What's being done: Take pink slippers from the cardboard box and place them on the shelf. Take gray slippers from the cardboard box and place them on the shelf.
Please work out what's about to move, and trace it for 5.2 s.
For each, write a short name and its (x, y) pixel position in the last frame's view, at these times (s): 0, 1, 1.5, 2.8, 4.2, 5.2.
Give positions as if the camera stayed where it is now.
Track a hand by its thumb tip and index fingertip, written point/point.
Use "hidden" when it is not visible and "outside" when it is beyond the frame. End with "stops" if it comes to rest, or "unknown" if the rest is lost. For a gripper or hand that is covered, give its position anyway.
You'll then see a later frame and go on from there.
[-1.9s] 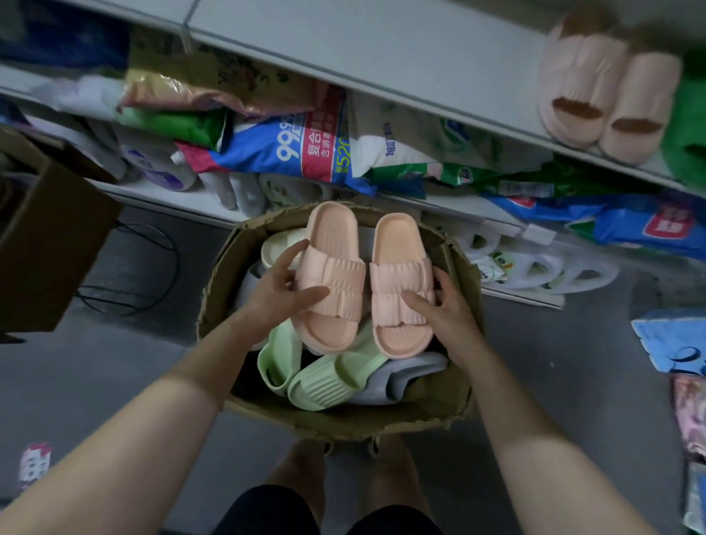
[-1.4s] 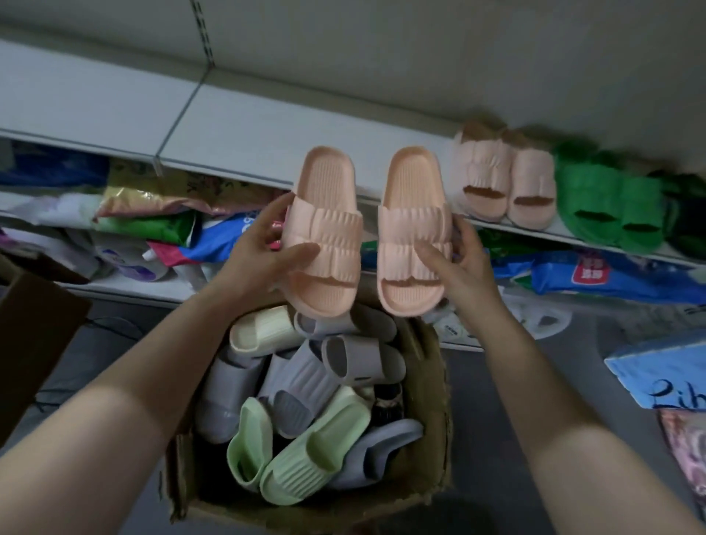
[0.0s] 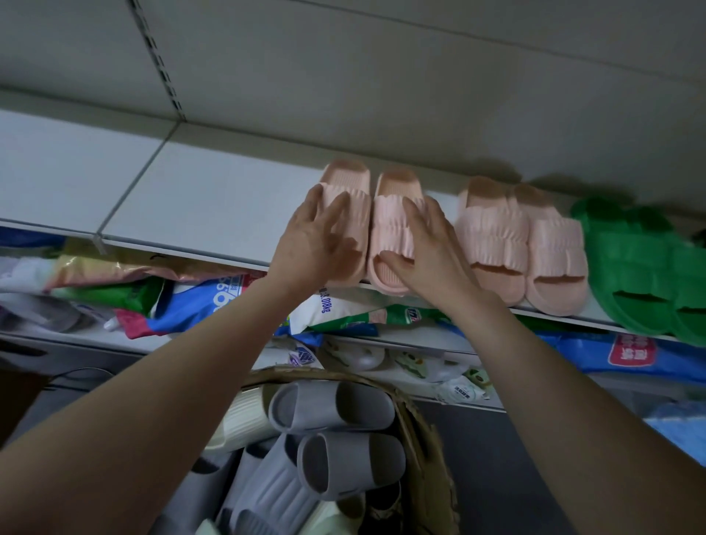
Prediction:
pink ruffled slipper: (395, 228) (411, 229) stops
plain gray slipper: (331, 406) (331, 406) (328, 405) (276, 482) (154, 229) (197, 185)
plain gray slipper: (351, 463) (351, 463) (345, 461) (334, 504) (258, 240) (271, 201)
left hand: (350, 239)/(342, 195) (299, 349)/(303, 320) (284, 447)/(286, 417) (273, 532)/(246, 462) (115, 233)/(98, 197) (189, 211)/(173, 159)
right hand: (384, 252)/(411, 198) (391, 352)/(396, 318) (356, 468)/(357, 475) (324, 531)/(349, 472) (217, 239)/(244, 203) (215, 218)/(240, 166)

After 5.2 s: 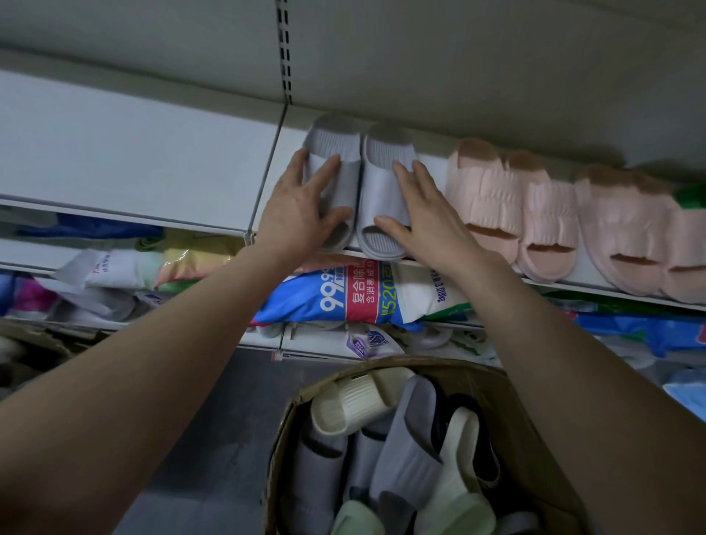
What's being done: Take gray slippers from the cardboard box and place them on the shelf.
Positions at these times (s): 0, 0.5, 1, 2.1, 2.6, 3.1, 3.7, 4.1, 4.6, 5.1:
plain gray slipper: (385, 190) (390, 205) stops
ribbed lavender-gray slipper: (406, 452) (406, 452) (406, 452) (459, 467) (406, 490) (374, 489) (360, 489) (363, 489) (350, 534) (154, 403)
ribbed lavender-gray slipper: (516, 523) (516, 523) (516, 523) (516, 523) outside (531, 532) (428, 476) (432, 473) (468, 508) (305, 385)
left hand: (348, 207)/(332, 152) (335, 244)/(335, 203) (359, 481)/(358, 449) (449, 475)/(427, 450) (410, 523)/(381, 484) (379, 534)/(348, 485) (356, 519)/(331, 485) (357, 518)/(326, 482) outside/(320, 510) (118, 433)/(108, 376)
right hand: (378, 215)/(399, 159) (395, 235)/(407, 185) (443, 461)/(438, 439) (481, 463)/(480, 470) (508, 530)/(496, 510) (491, 454)/(485, 439) (436, 471)/(453, 433) (435, 478)/(448, 447) (473, 503)/(475, 443) (339, 379)/(362, 305)

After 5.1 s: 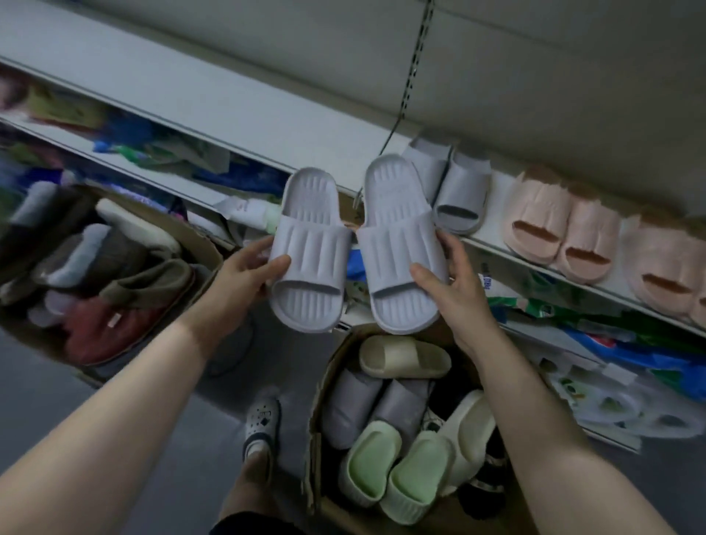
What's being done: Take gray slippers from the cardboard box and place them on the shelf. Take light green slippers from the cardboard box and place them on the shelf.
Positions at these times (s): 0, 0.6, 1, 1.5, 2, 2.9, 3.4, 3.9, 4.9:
ribbed lavender-gray slipper: (309, 250) (291, 147) (289, 138) (311, 128) (315, 124) (309, 126) stops
ribbed lavender-gray slipper: (400, 244) (344, 154) (344, 152) (349, 143) (356, 135) (360, 143) stops
light green slipper: (370, 463) (370, 463) (370, 463) (370, 463) (370, 463) (370, 463) (375, 457) (378, 429) (408, 397)
light green slipper: (417, 477) (417, 477) (417, 477) (417, 477) (417, 477) (417, 477) (416, 469) (447, 427) (449, 415)
left hand: (290, 258)/(282, 237) (272, 135)/(266, 131) (291, 168)/(281, 126) (309, 141)/(306, 109) (307, 132)/(308, 105) (348, 261)/(357, 247) (373, 442)/(383, 416) (386, 391)/(393, 375) (409, 413)/(395, 365)
right hand: (412, 265)/(434, 230) (349, 158)/(375, 155) (332, 170)/(364, 137) (329, 157)/(363, 124) (343, 143)/(365, 115) (421, 281)/(431, 265) (440, 459)/(443, 430) (473, 385)/(471, 368) (445, 430)/(476, 398)

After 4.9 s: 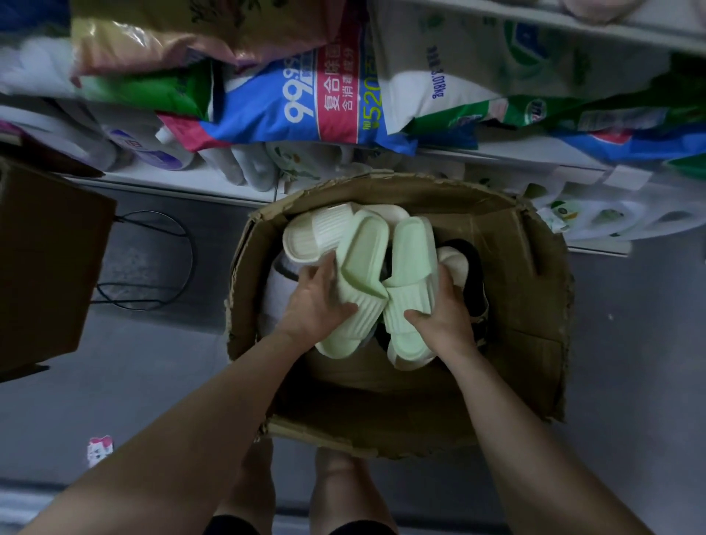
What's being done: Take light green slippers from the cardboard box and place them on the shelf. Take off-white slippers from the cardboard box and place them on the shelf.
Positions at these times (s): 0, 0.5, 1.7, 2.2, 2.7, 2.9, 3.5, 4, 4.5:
light green slipper: (355, 283) (283, 285) outside outside outside outside outside stops
light green slipper: (411, 289) (418, 278) outside outside outside outside outside stops
off-white slipper: (451, 270) (451, 270) (451, 270) (451, 270) (451, 270) (451, 270) (451, 270) (451, 270) (425, 311)
left hand: (357, 305)/(329, 249) (283, 306)/(254, 250) outside outside outside outside outside outside (283, 307)/(307, 281)
right hand: (408, 308)/(443, 261) (417, 301)/(457, 239) outside outside outside outside outside (176, 231)/(168, 191) (418, 358)/(433, 316)

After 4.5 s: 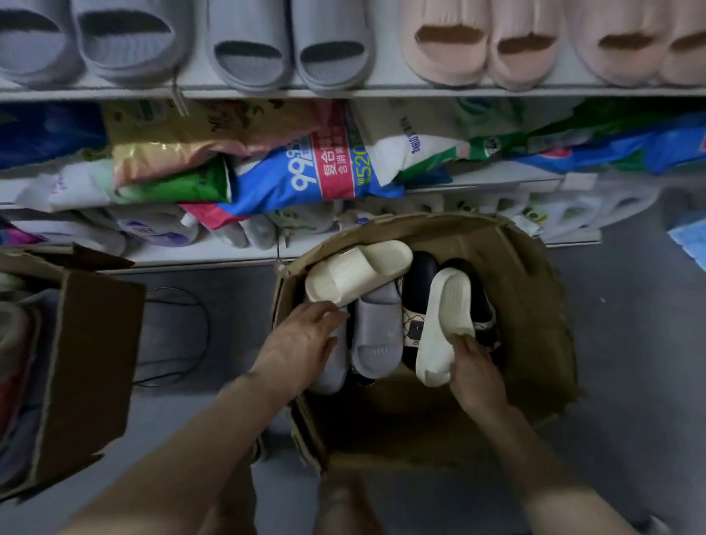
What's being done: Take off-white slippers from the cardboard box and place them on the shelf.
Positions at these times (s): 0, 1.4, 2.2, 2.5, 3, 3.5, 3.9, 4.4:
off-white slipper: (357, 272) (399, 298) (372, 304) (346, 318) outside outside outside outside
off-white slipper: (443, 325) (441, 313) (432, 327) (424, 333) (202, 356) outside outside outside
left hand: (329, 346)/(345, 320) (396, 319)/(382, 274) (351, 326)/(339, 298) (320, 355)/(321, 316) outside outside outside outside
right hand: (449, 368)/(452, 328) (435, 324)/(467, 310) (447, 353)/(462, 317) (447, 371)/(464, 321) (201, 429)/(237, 350) outside outside outside

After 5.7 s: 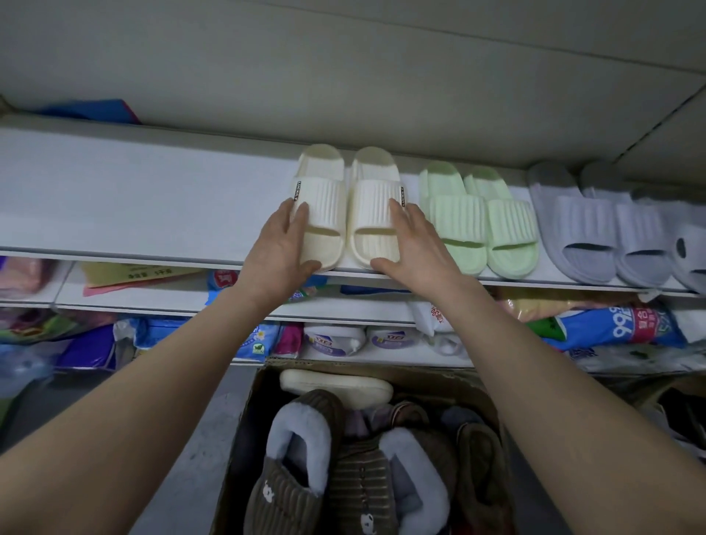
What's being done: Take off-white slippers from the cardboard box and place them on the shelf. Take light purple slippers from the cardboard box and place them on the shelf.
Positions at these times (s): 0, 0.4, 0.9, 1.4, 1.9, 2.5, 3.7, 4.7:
light purple slipper with Super lettering: (656, 451) (656, 451) (656, 451) (656, 451) (656, 451) (684, 460) outside outside
light purple slipper with Super lettering: (705, 478) (705, 478) (705, 478) (705, 478) (700, 454) outside outside outside
left hand: (315, 264)/(301, 207) (359, 317)/(369, 294) (656, 531)/(658, 498) outside outside (686, 488)/(686, 461) outside/(686, 443) outside
right hand: (374, 257)/(396, 198) (465, 310)/(462, 278) outside outside outside outside outside outside

